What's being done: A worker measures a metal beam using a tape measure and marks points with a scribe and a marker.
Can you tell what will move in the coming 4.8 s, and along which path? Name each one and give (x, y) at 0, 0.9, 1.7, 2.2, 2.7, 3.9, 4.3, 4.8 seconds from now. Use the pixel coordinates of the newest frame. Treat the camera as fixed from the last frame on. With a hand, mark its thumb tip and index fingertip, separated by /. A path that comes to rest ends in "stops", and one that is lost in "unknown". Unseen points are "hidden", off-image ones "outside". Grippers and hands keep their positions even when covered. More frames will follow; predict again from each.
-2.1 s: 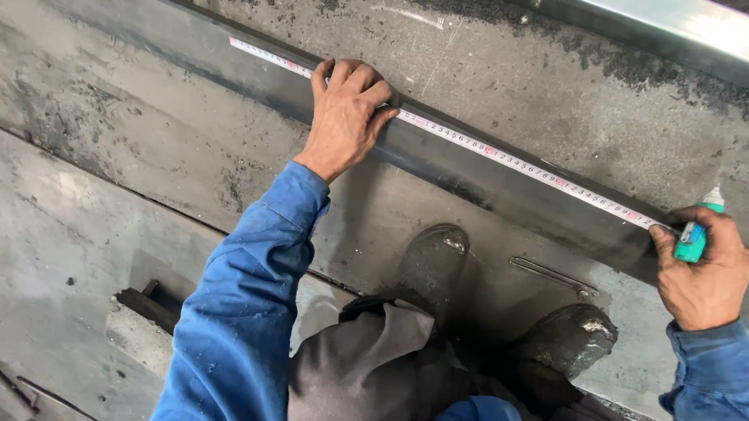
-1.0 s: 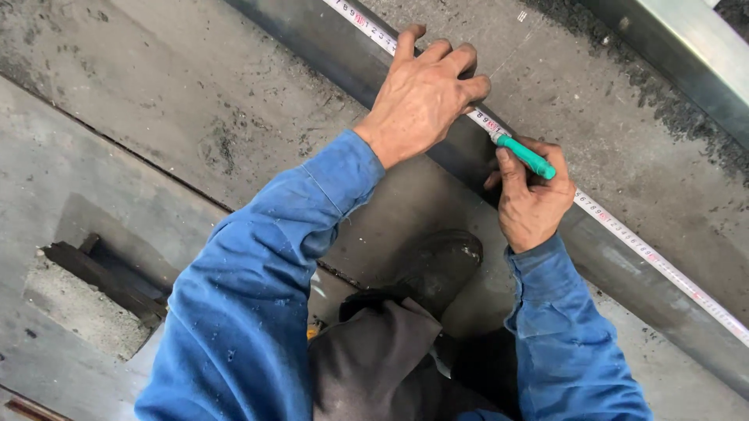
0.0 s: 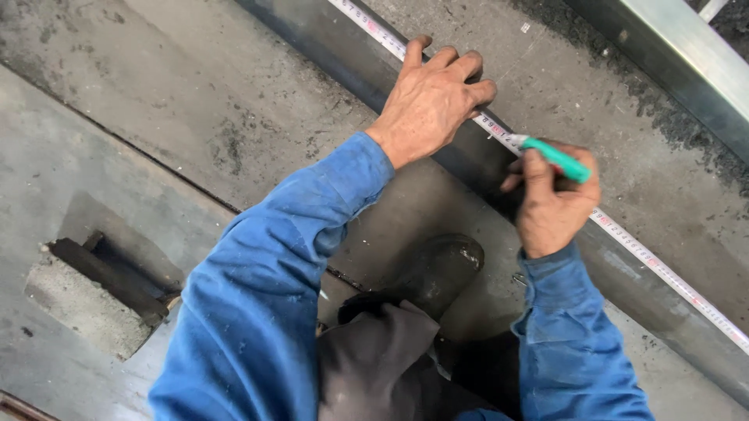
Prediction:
white measuring tape strip: (515, 144) (392, 48) (409, 56) (419, 62) (398, 50) outside stops
green marker pen: (552, 158) outside outside outside outside (554, 172) (516, 264) (509, 268)
left hand: (473, 106)/(478, 95) (464, 113)/(474, 73) (469, 77)/(478, 53) (469, 78)/(475, 73) (487, 117)/(492, 82) (590, 129)/(561, 151) (555, 218)/(533, 243) (536, 260)/(514, 272)
right hand: (531, 152)/(544, 153) outside outside outside outside (523, 211)/(530, 183) (578, 362)/(578, 356) (566, 335)/(575, 326)

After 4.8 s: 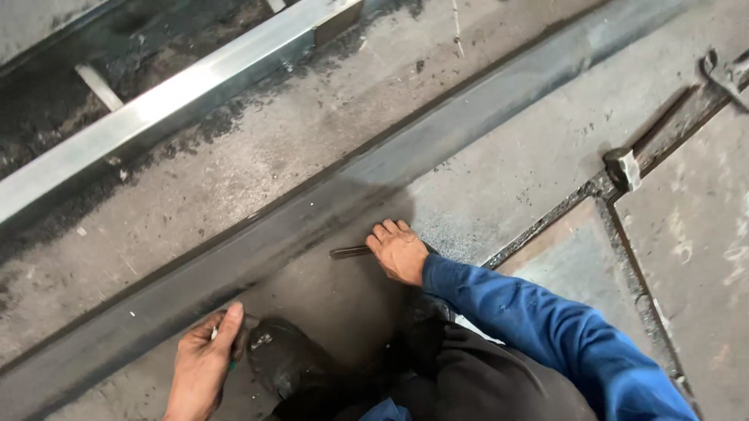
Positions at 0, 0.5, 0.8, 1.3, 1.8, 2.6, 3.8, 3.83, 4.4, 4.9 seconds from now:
green marker pen: (225, 349) (321, 250) (412, 212) (363, 239) (349, 248) (351, 245) (349, 250) (348, 250) (347, 248) (329, 253)
two-legged metal scribe: (365, 249) (392, 208) (414, 179) (380, 184) (362, 195) (360, 194) (335, 198) (335, 197) (362, 194) (342, 205)
left hand: (236, 314)/(240, 337) (352, 244)/(322, 245) (412, 170)/(410, 179) (340, 202)/(343, 214) (322, 213)/(330, 217) (325, 212)/(333, 213) (321, 214)/(332, 214) (319, 214)/(331, 214) (320, 208)/(333, 216) (302, 214)/(319, 220)
right hand: (383, 254)/(375, 244) (428, 233)/(421, 214) (458, 195)/(452, 180) (383, 215)/(378, 198) (348, 225)/(346, 211) (348, 223)/(345, 213) (299, 224)/(306, 219) (301, 222)/(307, 217) (333, 221)/(342, 209) (320, 241)/(325, 235)

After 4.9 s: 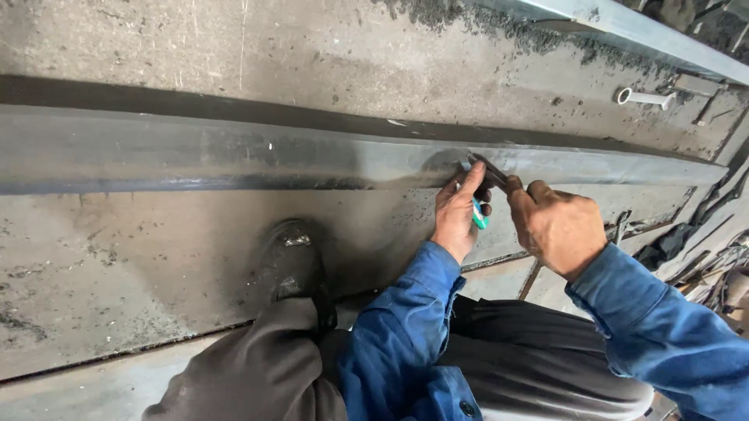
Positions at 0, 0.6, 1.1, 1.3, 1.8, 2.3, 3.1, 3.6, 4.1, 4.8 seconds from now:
green marker pen: (475, 209) (478, 205) (446, 213) (384, 215) (362, 200) (363, 194) (358, 203) (359, 213) (348, 211) (336, 208)
two-legged metal scribe: (499, 177) (514, 181) (467, 184) (379, 195) (325, 190) (322, 186) (318, 187) (292, 190) (267, 195) (302, 177)
left hand: (481, 164)/(481, 177) (480, 165)/(480, 175) (421, 177)/(437, 168) (348, 184)/(357, 166) (303, 169)/(317, 154) (304, 160)/(319, 146) (298, 168)/(314, 148) (304, 183)/(322, 163) (306, 183)/(315, 169) (285, 172)/(308, 170)
right hand: (519, 206)/(521, 203) (533, 183)/(523, 189) (488, 202)/(486, 187) (400, 213)/(393, 195) (350, 202)/(342, 189) (342, 195)/(339, 183) (339, 196)/(337, 182) (333, 189)/(322, 187) (302, 212)/(302, 198) (326, 185)/(329, 169)

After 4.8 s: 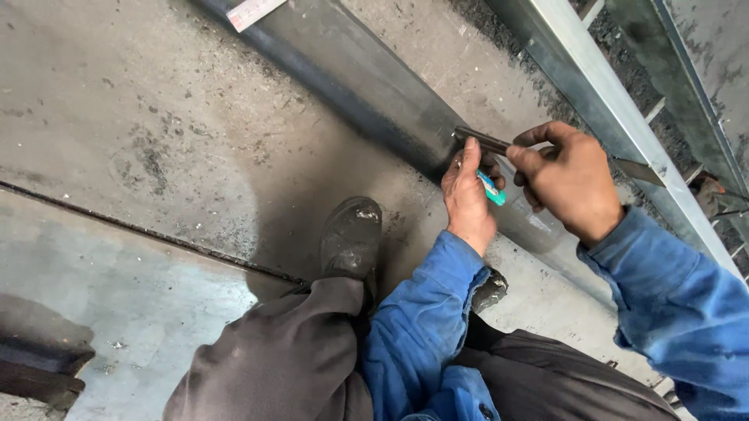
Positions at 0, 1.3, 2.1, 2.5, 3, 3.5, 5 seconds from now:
green marker pen: (488, 186) (486, 193) (509, 165) (429, 125) (367, 8) (331, 15) hidden
two-legged metal scribe: (497, 145) (470, 139) (604, 122) (582, 126) (564, 89) outside outside
left hand: (469, 143)/(482, 150) (457, 158)/(476, 151) (493, 125)/(505, 113) (425, 69)/(412, 59) outside outside outside
right hand: (516, 156)/(523, 147) (483, 152)/(495, 169) (630, 143)/(621, 147) (610, 145)/(601, 146) (601, 114)/(594, 112) outside outside

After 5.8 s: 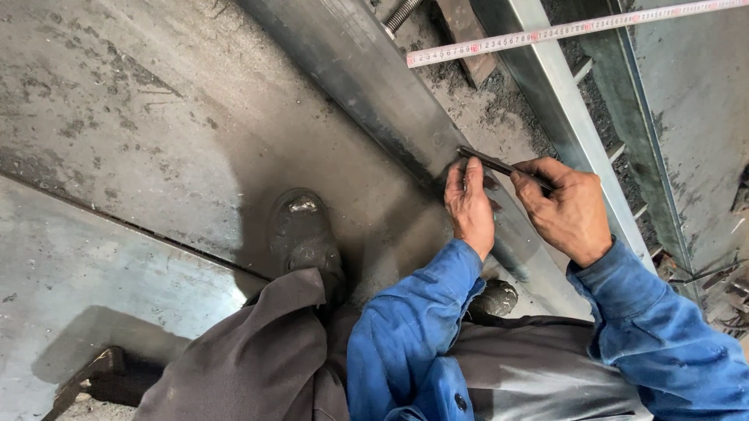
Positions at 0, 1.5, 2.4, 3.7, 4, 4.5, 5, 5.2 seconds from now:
green marker pen: hidden hidden hidden (503, 212) (542, 206) (568, 151) outside (578, 22)
two-legged metal scribe: (501, 167) (478, 150) (480, 158) (539, 192) (743, 221) (552, 240) (489, 243) (474, 249)
left hand: (476, 161)/(476, 163) (462, 159)/(477, 167) (470, 151)/(482, 165) (506, 203)/(517, 208) (565, 201)/(557, 204) (597, 151)/(572, 145) outside (570, 46)/(568, 26)
right hand: (523, 181)/(520, 174) (502, 172)/(506, 161) (509, 185)/(497, 170) (540, 191)/(529, 188) (726, 265)/(716, 235) (533, 259)/(531, 261) (479, 265)/(473, 266) (470, 267)/(466, 250)

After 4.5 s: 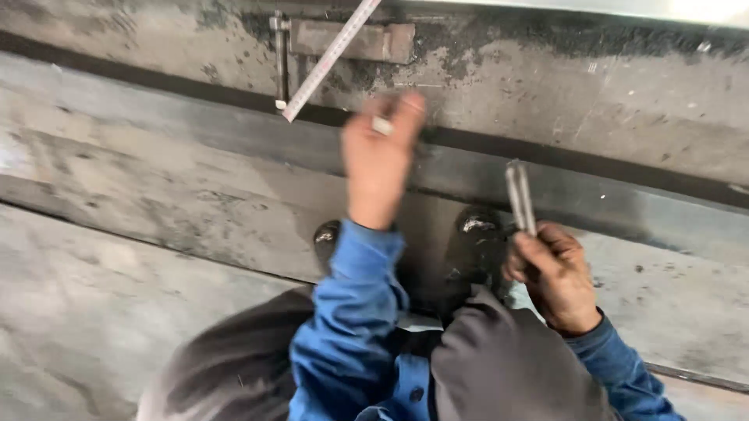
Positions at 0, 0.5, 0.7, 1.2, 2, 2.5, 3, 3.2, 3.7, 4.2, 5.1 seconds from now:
white measuring tape strip: (332, 56) (332, 56) (332, 56) (332, 56) outside outside (176, 127) (249, 144) (308, 125) (249, 108) (248, 107)
green marker pen: (383, 125) outside outside (282, 13) outside (177, 28) (97, 130) (91, 118) (78, 91) (53, 79) (39, 66)
two-legged metal scribe: (522, 210) (454, 236) (433, 246) (430, 237) (449, 231) (452, 245) (455, 259) (331, 290) (279, 195) (286, 184) (286, 184)
left hand: (419, 102)/(416, 102) outside (357, 4)/outside (312, 22)/outside outside outside (103, 133)/(114, 127) (120, 109)/(128, 104) (98, 93)/(102, 83) (65, 79)/(56, 72) (56, 62)/(42, 61)
right hand: (522, 241)/(523, 244) (466, 261)/(467, 262) (466, 264)/(461, 244) (458, 253)/(463, 253) (451, 239)/(461, 229) unknown

